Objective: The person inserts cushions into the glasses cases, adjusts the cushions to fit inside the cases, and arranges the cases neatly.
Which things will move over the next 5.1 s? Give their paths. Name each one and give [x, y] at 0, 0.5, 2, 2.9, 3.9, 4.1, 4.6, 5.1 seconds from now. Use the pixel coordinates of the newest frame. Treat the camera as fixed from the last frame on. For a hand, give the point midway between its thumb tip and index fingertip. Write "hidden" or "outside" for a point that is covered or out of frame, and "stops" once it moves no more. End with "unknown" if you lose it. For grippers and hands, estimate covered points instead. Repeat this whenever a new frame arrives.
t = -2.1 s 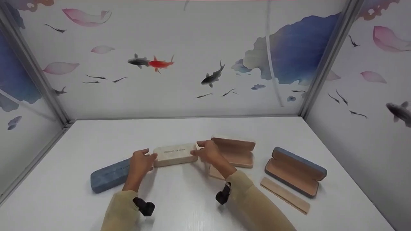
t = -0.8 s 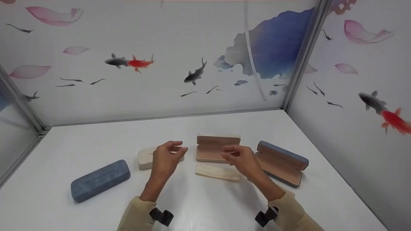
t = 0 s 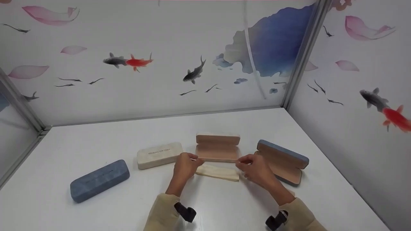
cream cloth cushion: [218, 173] [219, 172] [218, 164] [216, 151] stops
left hand: [204, 160] [204, 165] [203, 158] [199, 147] [204, 145] stops
right hand: [239, 163] [239, 171] [239, 162] [238, 148] stops

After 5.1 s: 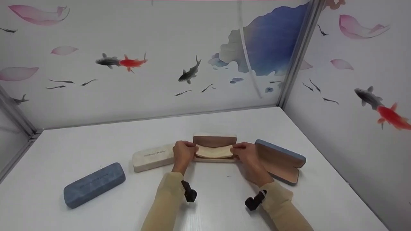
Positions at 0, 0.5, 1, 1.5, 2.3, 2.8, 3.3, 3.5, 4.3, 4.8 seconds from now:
cream glasses case: [215, 142] [215, 142] [215, 142] [215, 142] [214, 145] [214, 146] [214, 147] stops
left hand: [200, 147] [200, 147] [196, 138] [199, 129] [203, 134] [201, 135] [200, 138] [200, 139] [200, 142] [201, 144]
right hand: [235, 148] [234, 148] [238, 140] [237, 130] [234, 135] [236, 136] [233, 139] [233, 140] [234, 142] [234, 144]

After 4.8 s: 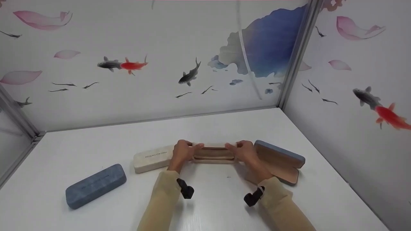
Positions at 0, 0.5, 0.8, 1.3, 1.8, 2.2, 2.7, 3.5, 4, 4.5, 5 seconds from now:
left hand: [201, 145] [201, 146] [200, 146] [201, 147] [200, 148] [200, 149] [200, 151] [200, 152] [201, 154] [201, 154] [198, 150]
right hand: [234, 145] [232, 147] [231, 149] [234, 148] [234, 150] stops

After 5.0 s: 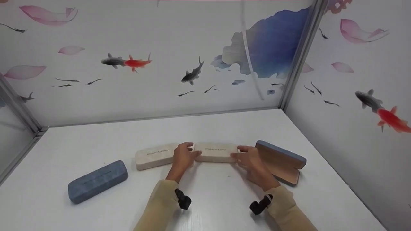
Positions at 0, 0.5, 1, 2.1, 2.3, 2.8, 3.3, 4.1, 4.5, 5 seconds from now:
tan cloth cushion: [250, 178] [250, 178] [250, 178] [250, 178] [250, 178] [279, 185] [276, 186] [277, 169] [277, 166] [278, 164]
left hand: [200, 149] [204, 143] [218, 141] [254, 165] [254, 166] [251, 172] [252, 176] [255, 161] [256, 155] [259, 153]
right hand: [237, 151] [240, 147] [255, 150] [286, 180] [287, 184] [289, 191] [289, 193] [290, 179] [292, 176] [296, 173]

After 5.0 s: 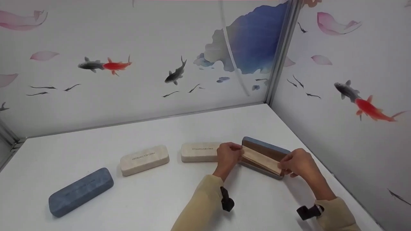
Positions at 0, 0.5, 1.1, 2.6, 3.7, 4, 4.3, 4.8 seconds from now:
blue glasses case: [265, 152] [265, 152] [265, 152] [263, 156] [262, 159] stops
left hand: [246, 150] [247, 152] [242, 150] [250, 141] [248, 144] stops
right hand: [282, 167] [283, 167] [284, 166] [286, 147] [281, 158] stops

